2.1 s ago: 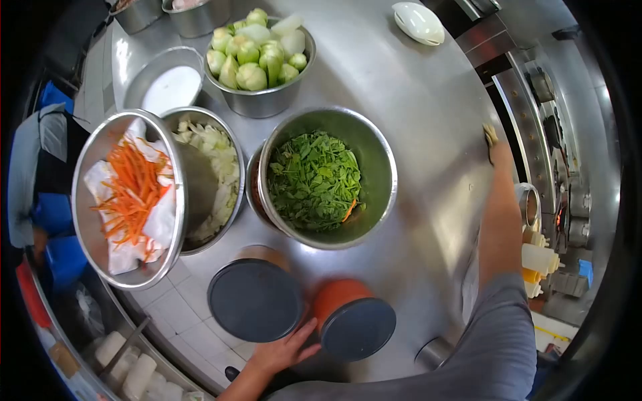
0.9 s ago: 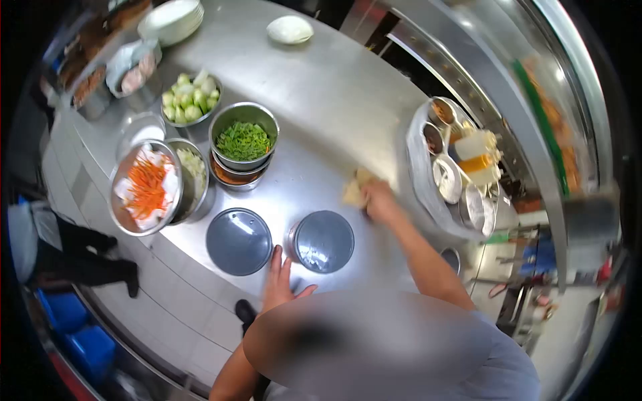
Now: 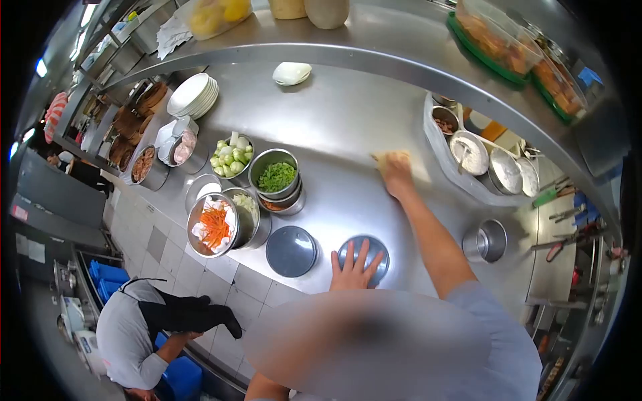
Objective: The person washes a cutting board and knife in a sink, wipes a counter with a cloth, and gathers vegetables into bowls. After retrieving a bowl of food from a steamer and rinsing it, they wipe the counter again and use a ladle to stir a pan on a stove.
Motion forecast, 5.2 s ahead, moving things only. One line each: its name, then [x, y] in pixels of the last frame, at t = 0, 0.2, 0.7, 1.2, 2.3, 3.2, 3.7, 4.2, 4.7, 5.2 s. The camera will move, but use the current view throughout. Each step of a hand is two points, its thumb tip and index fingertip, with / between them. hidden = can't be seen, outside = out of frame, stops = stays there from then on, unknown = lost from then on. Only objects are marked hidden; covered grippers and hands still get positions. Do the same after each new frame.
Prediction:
tan wiping cloth: [393, 162] [325, 217] [372, 247] [415, 274] [504, 273] [492, 356] [496, 385] outside [553, 364] [581, 334]
red-orange tub with gray lid: [362, 261] [365, 271] [368, 234] [363, 200] [366, 211] stops
small empty steel canister: [485, 242] [485, 242] [485, 242] [485, 242] [362, 366] outside outside [480, 381] [544, 347] [560, 301]
left hand: [374, 284]/[380, 252] [370, 304]/[384, 273] [383, 272]/[391, 237] [398, 229]/[399, 196] [364, 380]/[354, 379] outside outside [482, 389]/[474, 389] [543, 357]/[544, 353] [563, 307]/[561, 302]
right hand: [383, 175]/[381, 160] [339, 216]/[328, 211] [399, 105]/[395, 97] [426, 278]/[422, 275] [501, 283]/[506, 273] [496, 354]/[495, 351] [497, 377]/[500, 376] [523, 393]/[523, 389] [559, 358]/[559, 353] [587, 329]/[585, 326]

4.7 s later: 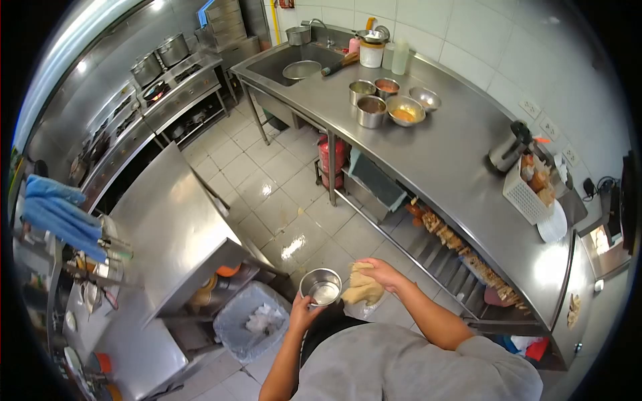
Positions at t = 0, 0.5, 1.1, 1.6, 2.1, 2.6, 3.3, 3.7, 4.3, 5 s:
tan wiping cloth: [363, 287] [330, 156] [276, 93] [282, 99] [262, 84] [205, 64] [149, 101] [136, 97] [182, 48] [279, 10]
small empty steel canister: [321, 288] [304, 208] [251, 227] hidden hidden hidden hidden hidden hidden hidden
left hand: [324, 305]/[314, 302] [303, 214]/[296, 215] [256, 224]/[257, 230] [247, 246]/[250, 252] [236, 175]/[237, 180] [215, 95]/[221, 99] [155, 118]/[155, 123] [131, 111]/[134, 112] [181, 58]/[186, 59] [282, 69]/[291, 70]
right hand: [362, 270]/[358, 262] [367, 170]/[365, 170] [313, 98]/[309, 93] [312, 95]/[309, 93] [294, 90]/[297, 91] [225, 78]/[226, 77] [163, 105]/[163, 104] [142, 100]/[143, 100] [186, 60]/[186, 57] [324, 19]/[325, 16]

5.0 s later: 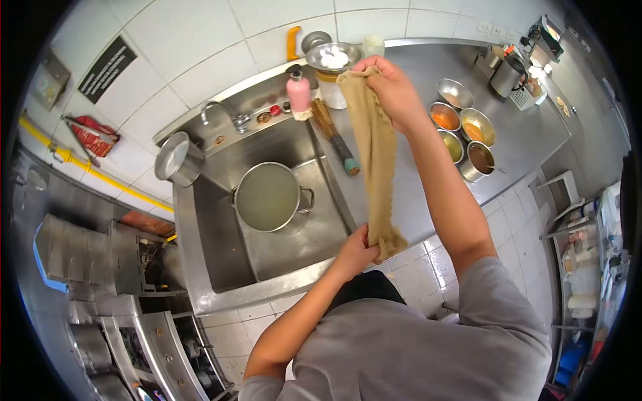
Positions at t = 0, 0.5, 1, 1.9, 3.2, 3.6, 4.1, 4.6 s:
tan wiping cloth: [377, 160] [375, 175] [371, 199] hidden hidden [368, 209] stops
left hand: [384, 244]/[381, 227] [392, 210]/[388, 193] [385, 251]/[383, 225] [227, 376]/[239, 381] outside outside [169, 364]/[172, 364] [129, 333]/[131, 333]
right hand: [365, 84]/[354, 74] [371, 161]/[370, 143] [364, 191]/[366, 166] [205, 340]/[214, 337] outside/[203, 399] [134, 304]/[133, 296] [92, 264]/[90, 261] [96, 259]/[96, 259]

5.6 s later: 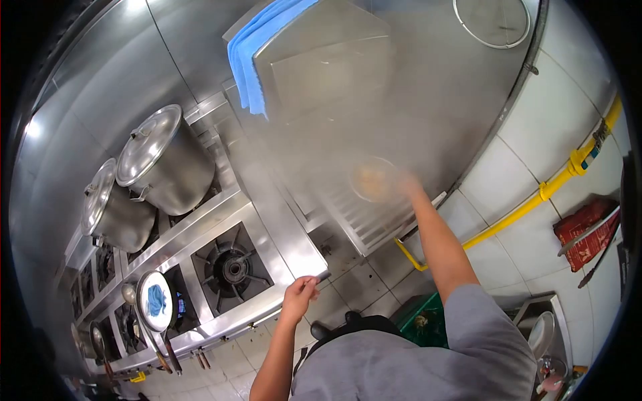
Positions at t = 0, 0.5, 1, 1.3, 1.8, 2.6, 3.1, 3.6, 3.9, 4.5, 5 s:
shallow steel bowl: [374, 179] [357, 193] [361, 196] [419, 260] [449, 391] outside outside outside outside outside outside
marinated chicken piece: hidden [362, 191] [369, 196] [410, 246] [439, 386] outside hidden hidden hidden hidden hidden
marinated chicken piece: hidden [347, 200] [344, 199] [403, 258] [444, 363] outside outside outside outside stops
left hand: [313, 278]/[316, 278] [341, 204]/[339, 210] [337, 202]/[334, 205] [393, 254]/[386, 256] [441, 377]/[437, 378] outside outside outside outside [499, 397]/[501, 395] outside
right hand: [393, 178]/[396, 178] [419, 235]/[418, 238] [408, 203]/[405, 194] [428, 265]/[427, 245] [462, 389]/[467, 384] unknown

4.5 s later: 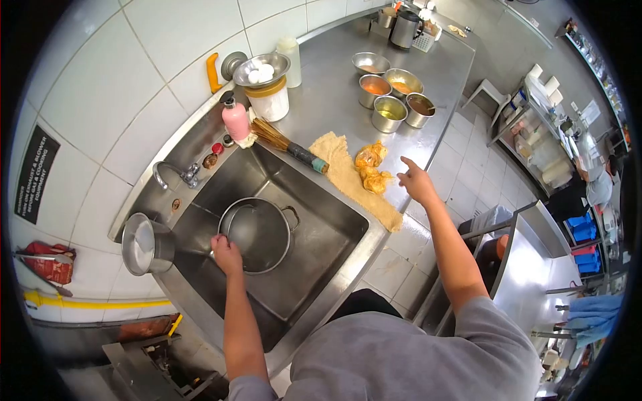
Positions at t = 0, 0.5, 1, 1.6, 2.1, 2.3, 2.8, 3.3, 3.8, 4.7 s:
shallow steel bowl: [241, 244] [250, 211] [343, 189] [350, 185] [349, 185] [349, 186] [309, 211] [227, 286] [211, 330] outside
marinated chicken piece: [371, 155] [371, 155] [371, 157] [371, 158] [357, 178] [355, 187] [317, 211] [233, 286] [216, 326] outside
marinated chicken piece: [375, 180] [371, 180] [372, 164] [349, 185] [340, 183] [341, 187] [301, 209] [224, 288] [213, 330] outside
left hand: [232, 242]/[229, 241] [231, 230]/[229, 233] [323, 194]/[321, 203] [328, 192]/[324, 197] [327, 194]/[323, 194] [328, 194]/[323, 196] [285, 226]/[283, 227] [219, 307]/[217, 309] [209, 350]/[208, 355] outside
right hand: [399, 171]/[401, 163] [377, 175]/[385, 170] [381, 140]/[383, 139] [380, 151]/[377, 145] [393, 145]/[394, 137] [401, 183]/[400, 175] [381, 249]/[379, 247] [269, 245]/[264, 237] [250, 266]/[246, 257] [146, 380]/[145, 372]

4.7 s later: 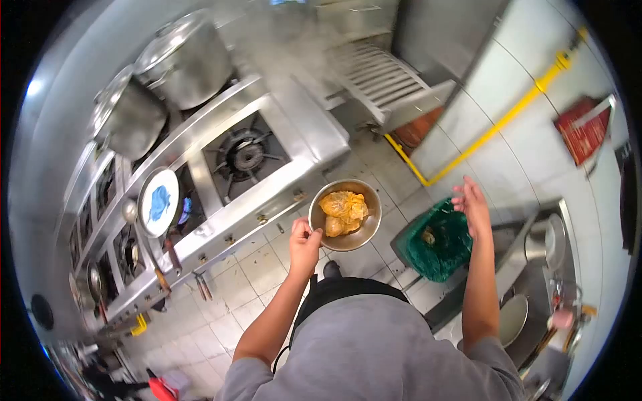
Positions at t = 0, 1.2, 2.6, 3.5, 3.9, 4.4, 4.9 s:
slatted steel steamer drawer: [394, 87] [361, 58] hidden hidden hidden hidden hidden
shallow steel bowl: [345, 215] [253, 256] outside outside outside outside outside
marinated chicken piece: [353, 211] [254, 246] outside outside outside outside hidden
marinated chicken piece: [335, 212] [254, 263] outside outside outside outside hidden
left hand: [321, 229]/[313, 234] [277, 279]/[278, 284] outside outside outside outside [164, 399]/[166, 397]
right hand: [467, 184]/[465, 177] [351, 52]/[347, 56] outside [167, 347]/[170, 348] [148, 354]/[149, 353] [143, 371]/[143, 370] [151, 376]/[153, 375]

